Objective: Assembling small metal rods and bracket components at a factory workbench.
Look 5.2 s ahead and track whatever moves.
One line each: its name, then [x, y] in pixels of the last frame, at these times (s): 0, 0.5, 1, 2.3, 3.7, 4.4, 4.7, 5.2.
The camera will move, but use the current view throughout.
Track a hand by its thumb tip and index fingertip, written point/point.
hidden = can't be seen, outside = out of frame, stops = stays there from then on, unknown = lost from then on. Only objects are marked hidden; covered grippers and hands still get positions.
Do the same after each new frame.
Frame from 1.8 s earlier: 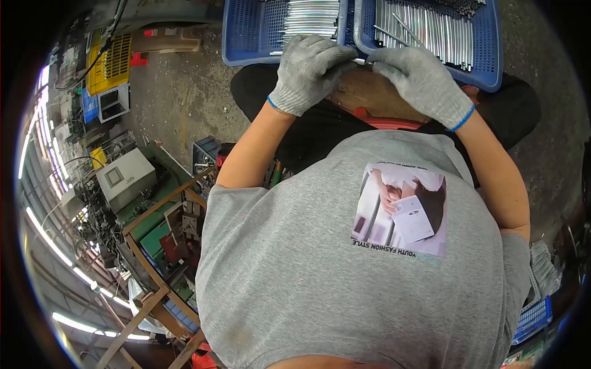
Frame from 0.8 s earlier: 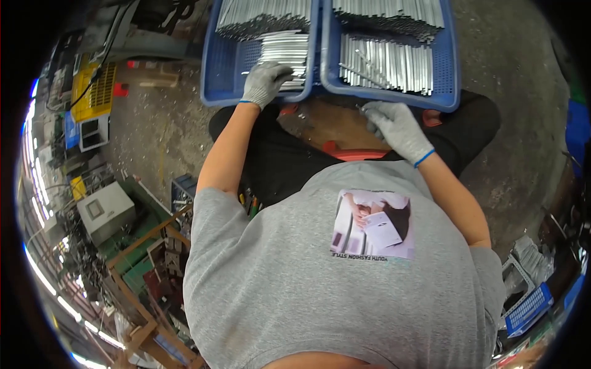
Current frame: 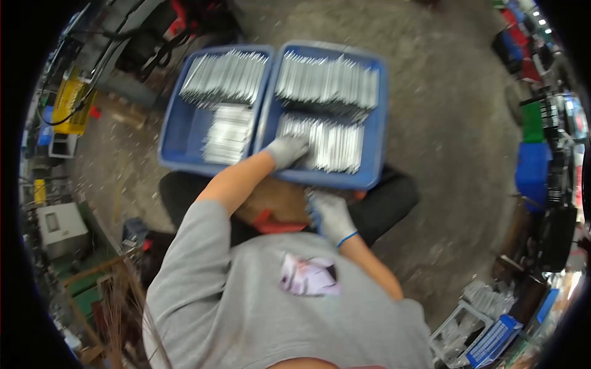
blue-handled deburring tool: [314, 211] [314, 209] [232, 206] [202, 222] [204, 228] [208, 227] stops
pair of silver metal tubes: [302, 149] [296, 153] [181, 214] [174, 242] [183, 247] stops
left hand: [295, 155]/[305, 149] [296, 155]/[307, 143] [194, 208]/[192, 201] [180, 238]/[182, 228] [193, 239]/[192, 235] stops
right hand: [313, 197]/[308, 198] [309, 195]/[304, 196] [230, 208]/[225, 197] [202, 226]/[202, 222] [208, 230]/[203, 223] [211, 229]/[209, 223] stops

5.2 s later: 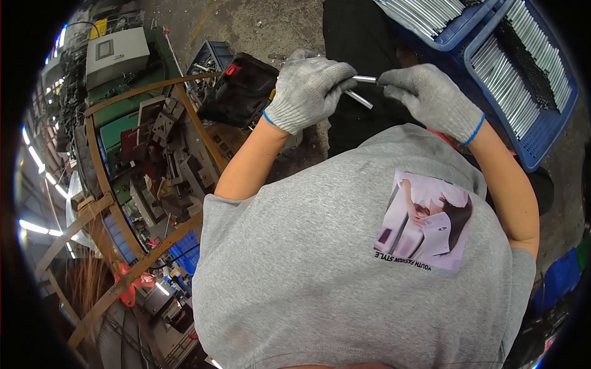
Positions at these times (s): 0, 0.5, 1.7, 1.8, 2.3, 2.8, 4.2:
blue-handled deburring tool: [382, 85] [379, 83] [472, 76] [475, 90] [479, 148] [480, 163] hidden
pair of silver metal tubes: [335, 83] [335, 79] [424, 42] [414, 11] outside hidden hidden
left hand: [350, 83]/[349, 75] [349, 79]/[348, 71] [435, 35]/[435, 52] [427, 14]/[425, 13] [459, 17]/[470, 15] [492, 107]/[500, 116] [539, 108]/[532, 107]
right hand: [388, 88]/[384, 83] [391, 76]/[384, 69] [458, 74]/[454, 68] [465, 86]/[461, 79] [487, 128]/[480, 117] [487, 143]/[483, 131] [463, 124]/[461, 110]

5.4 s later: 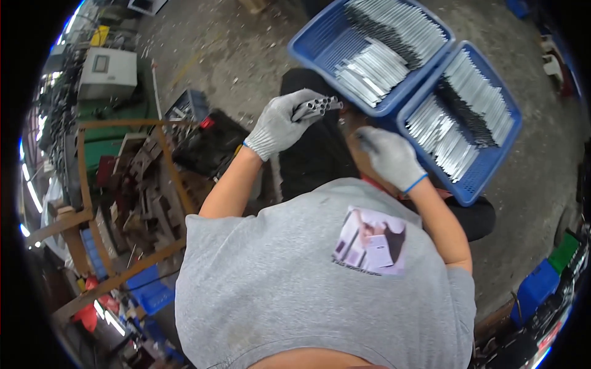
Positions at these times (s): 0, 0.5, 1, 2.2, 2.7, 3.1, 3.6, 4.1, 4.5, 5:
blue-handled deburring tool: [366, 141] [358, 140] [336, 140] [331, 142] [331, 141] [359, 127] [387, 144] [385, 129] [375, 132] [371, 134]
bundle of silver metal tubes: [312, 109] [295, 136] [293, 141] [291, 146] [291, 144] [303, 116] [350, 81] [339, 94] [333, 112] [331, 119]
left hand: [321, 118]/[322, 106] [296, 136]/[306, 124] [294, 141]/[306, 131] [299, 147]/[305, 134] [301, 141]/[305, 132] [310, 116]/[320, 106] [356, 82]/[362, 79] [346, 101]/[357, 96] [336, 113]/[355, 112] [332, 122]/[354, 118]
right hand: [364, 147]/[359, 133] [354, 144]/[351, 131] [341, 146]/[338, 136] [334, 145]/[334, 140] [334, 145]/[333, 140] [354, 130]/[351, 121] [387, 144]/[385, 138] [383, 134]/[385, 125] [376, 139]/[378, 129] [372, 142]/[372, 134]

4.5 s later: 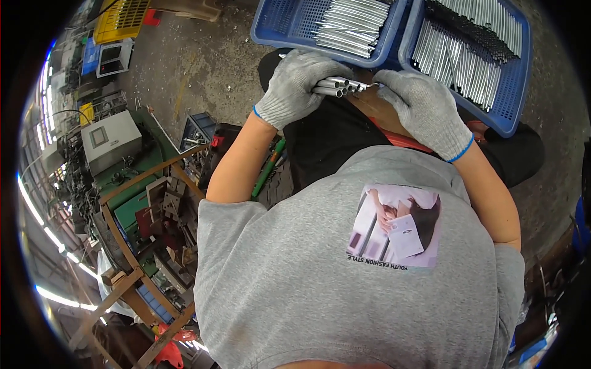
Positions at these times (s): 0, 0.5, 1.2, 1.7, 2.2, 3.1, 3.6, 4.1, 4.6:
blue-handled deburring tool: [380, 86] [375, 90] [371, 95] [392, 78] [408, 82] [390, 90] [388, 92] [384, 90] [402, 70]
bundle of silver metal tubes: [322, 81] [323, 91] [321, 94] [321, 51] [341, 35] [340, 73] [340, 80] [339, 79] [343, 35]
left hand: [328, 81]/[346, 71] [327, 93]/[348, 79] [325, 95]/[344, 80] [331, 52]/[344, 44] [349, 39]/[355, 31] [352, 76]/[362, 64] [347, 83]/[365, 70] [348, 81]/[362, 68] [352, 39]/[358, 31]
right hand: [384, 94]/[382, 81] [380, 99]/[377, 89] [375, 101]/[371, 92] [390, 80]/[389, 72] [404, 86]/[402, 75] [394, 97]/[389, 88] [393, 96]/[387, 91] [391, 94]/[385, 87] [403, 73]/[400, 64]

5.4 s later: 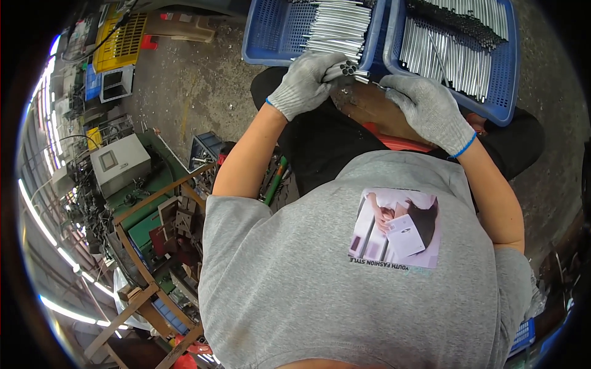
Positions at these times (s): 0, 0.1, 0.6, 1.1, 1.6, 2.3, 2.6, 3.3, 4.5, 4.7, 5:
blue-handled deburring tool: [381, 86] [381, 89] [380, 91] [377, 92] [374, 91] [394, 75] [387, 85] [386, 88] [386, 71] [389, 76] [391, 79]
bundle of silver metal tubes: [332, 71] [333, 73] [335, 84] [332, 87] [329, 86] [335, 50] [333, 71] [332, 85] [326, 59] [325, 52] [333, 63]
left hand: [344, 78]/[345, 63] [346, 79]/[347, 65] [347, 82]/[357, 72] [342, 84]/[355, 74] [341, 79]/[350, 72] [339, 57]/[350, 43] [336, 74]/[348, 57] [343, 84]/[358, 73] [337, 61]/[346, 52] [339, 53]/[345, 44] [341, 68]/[350, 54]
right hand: [392, 93]/[386, 83] [389, 94]/[384, 86] [387, 94]/[382, 90] [384, 95]/[379, 91] [378, 93]/[374, 87] [395, 79]/[393, 73] [394, 90]/[390, 81] [390, 93]/[386, 90] [388, 75]/[383, 71] [391, 80]/[388, 77] [393, 83]/[389, 78]

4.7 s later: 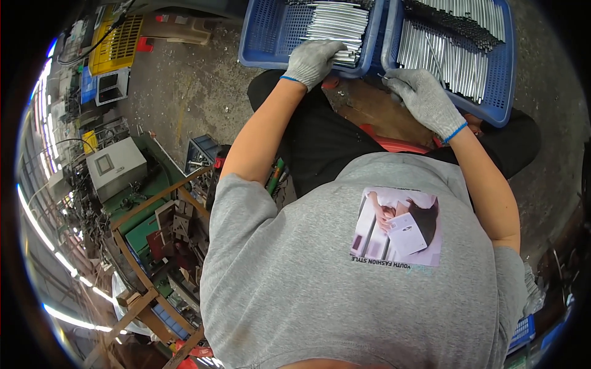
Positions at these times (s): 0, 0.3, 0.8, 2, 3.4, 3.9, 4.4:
blue-handled deburring tool: [388, 78] [389, 82] [383, 87] [379, 91] [381, 94] [381, 92] [380, 89]
bundle of silver metal tubes: [323, 54] [331, 65] [333, 83] [330, 87] [333, 84] [335, 89] [337, 91]
left hand: [337, 55]/[343, 46] [338, 70]/[348, 56] [343, 84]/[355, 75] [343, 86]/[354, 76] [349, 86]/[361, 80] [356, 91]/[363, 77] [358, 91]/[364, 77]
right hand: [389, 82]/[386, 79] [392, 85]/[388, 80] [388, 93]/[383, 87] stops

